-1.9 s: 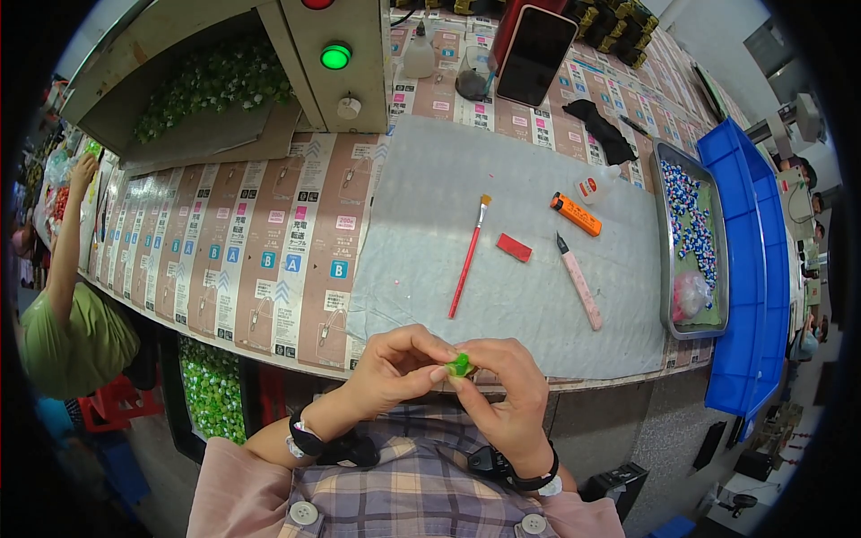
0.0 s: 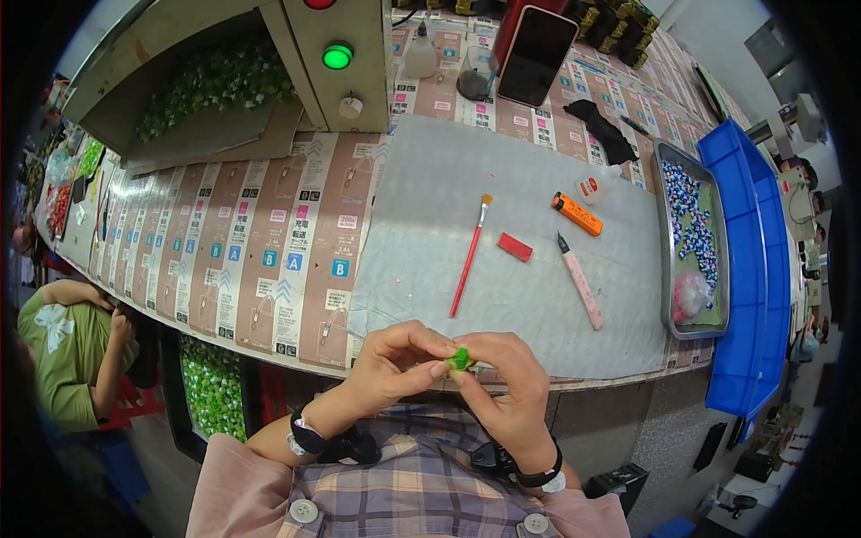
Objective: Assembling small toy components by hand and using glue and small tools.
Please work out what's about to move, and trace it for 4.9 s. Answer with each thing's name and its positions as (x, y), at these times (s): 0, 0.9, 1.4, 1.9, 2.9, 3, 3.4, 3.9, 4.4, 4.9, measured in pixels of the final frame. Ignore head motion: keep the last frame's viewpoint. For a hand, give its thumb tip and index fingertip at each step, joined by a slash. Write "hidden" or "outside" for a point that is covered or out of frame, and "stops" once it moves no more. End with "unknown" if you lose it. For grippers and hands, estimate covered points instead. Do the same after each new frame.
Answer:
small green and white toy figurine: (459, 359) (458, 358) (458, 358) (458, 358) (457, 357) (457, 357) (458, 356) (458, 358) (416, 321) (414, 312)
red-handled paintbrush: (470, 257) (470, 257) (470, 257) (470, 257) (470, 257) (470, 257) (470, 257) (470, 257) (470, 257) (525, 292)
left hand: (439, 370)/(446, 355) (438, 369)/(446, 354) (439, 367)/(445, 354) (440, 368)/(447, 353) (437, 367)/(445, 352) (439, 368)/(446, 353) (439, 368)/(444, 353) (445, 371)/(452, 337) (411, 337)/(415, 306) (409, 330)/(411, 297)

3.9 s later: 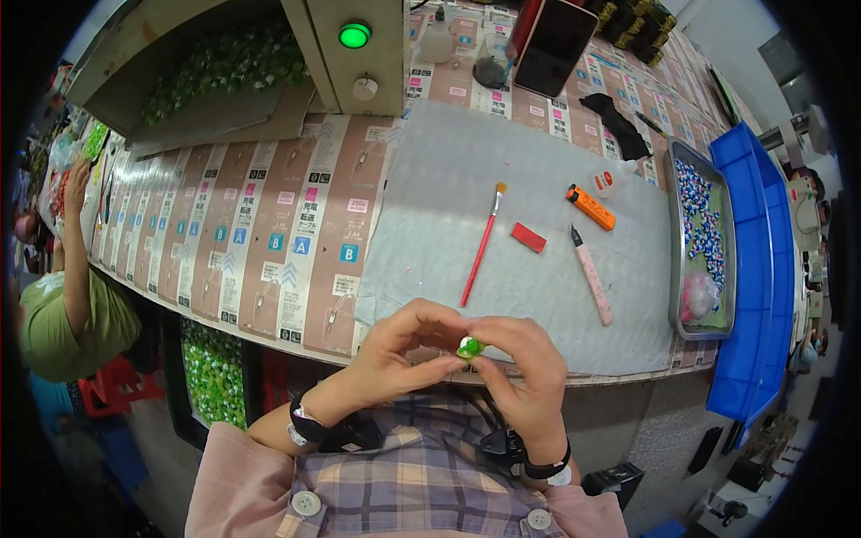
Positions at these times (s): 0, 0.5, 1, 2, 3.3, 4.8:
small green and white toy figurine: (470, 348) (427, 310) (426, 300) (448, 322) (453, 328) (455, 318)
red-handled paintbrush: (482, 246) (482, 246) (543, 283) (565, 339) (591, 341) (513, 346)
left hand: (456, 362)/(464, 327) (422, 326)/(427, 294) (420, 319)/(424, 285) (438, 331)/(450, 304) (441, 339)/(460, 308) (449, 336)/(448, 284)
right hand: (473, 357)/(478, 331) (501, 244)/(512, 221) (534, 262)/(517, 238) (492, 334)/(500, 337) (513, 330)/(502, 340) (465, 340)/(472, 322)

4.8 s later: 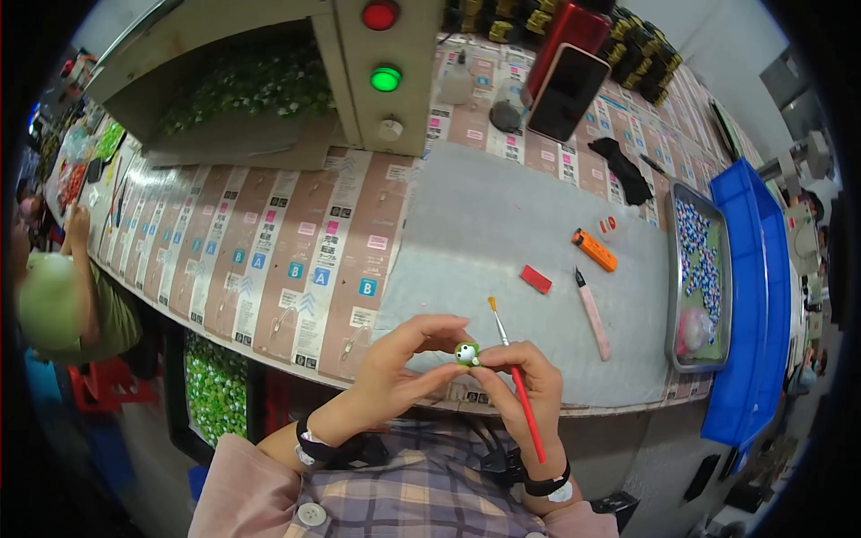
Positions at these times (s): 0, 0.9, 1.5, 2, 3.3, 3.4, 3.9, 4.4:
red-handled paintbrush: (518, 381) (499, 283) stops
small green and white toy figurine: hidden hidden hidden hidden (470, 350) (470, 351) (485, 363) (482, 369)
left hand: (461, 370)/(462, 323) (134, 264)/(136, 253) (365, 84)/(368, 71) (227, 148)/(231, 136) (449, 325)/(488, 304) (445, 325)/(487, 302) (473, 376)/(489, 342) (467, 377)/(484, 349)
right hand: (475, 374)/(482, 358) (493, 320)/(488, 300) (452, 365)/(450, 343) (431, 361)/(436, 343) (478, 359)/(489, 346) (476, 360)/(488, 348) (484, 373)/(503, 367) (483, 380)/(503, 371)

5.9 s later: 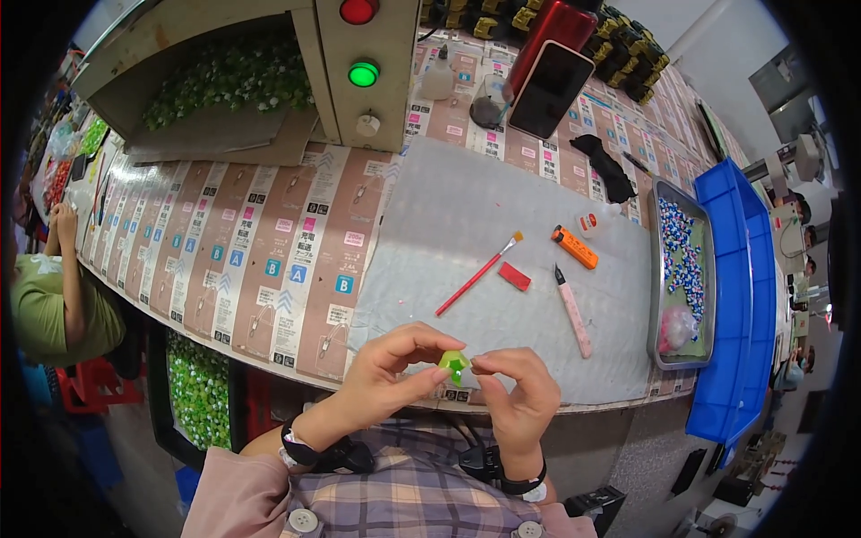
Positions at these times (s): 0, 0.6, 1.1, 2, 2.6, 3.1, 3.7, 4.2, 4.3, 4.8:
small green and white toy figurine: (453, 364) (462, 391) (460, 391) (459, 394) (457, 399) (463, 401) (467, 406) (466, 402) (463, 403) (451, 367)
left hand: (443, 376)/(459, 347) (452, 400)/(467, 370) (453, 401)/(463, 371) (450, 403)/(462, 372) (450, 409)/(462, 379) (452, 405)/(464, 378) (455, 410)/(468, 383) (457, 407)/(466, 379) (452, 414)/(464, 385) (438, 375)/(454, 347)

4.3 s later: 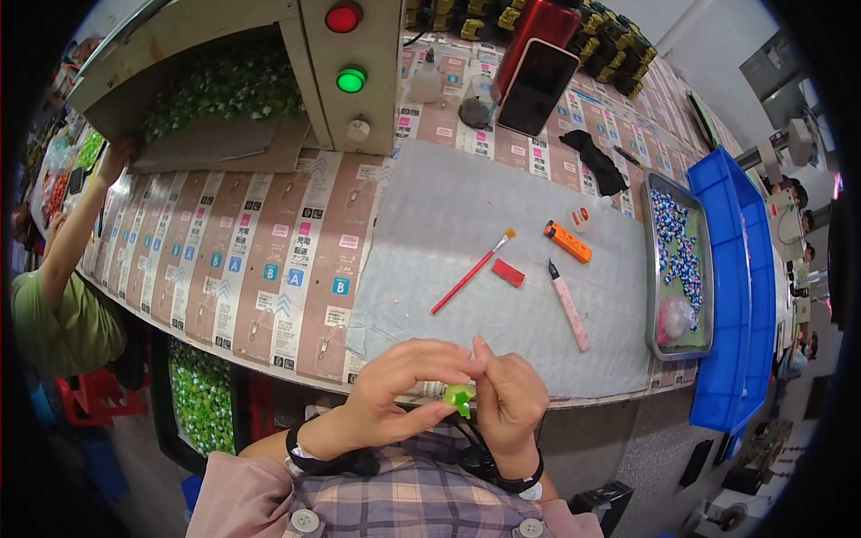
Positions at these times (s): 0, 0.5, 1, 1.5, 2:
small green and white toy figurine: (459, 398) (446, 363) stops
left hand: (449, 409)/(460, 380) (434, 372)/(449, 343) (440, 372)/(457, 346) (440, 365)/(458, 350) (437, 349)/(465, 353)
right hand: (475, 364)/(480, 335) (476, 366)/(481, 350) (470, 368)/(472, 356) (467, 371)/(471, 364) (454, 373)/(462, 363)

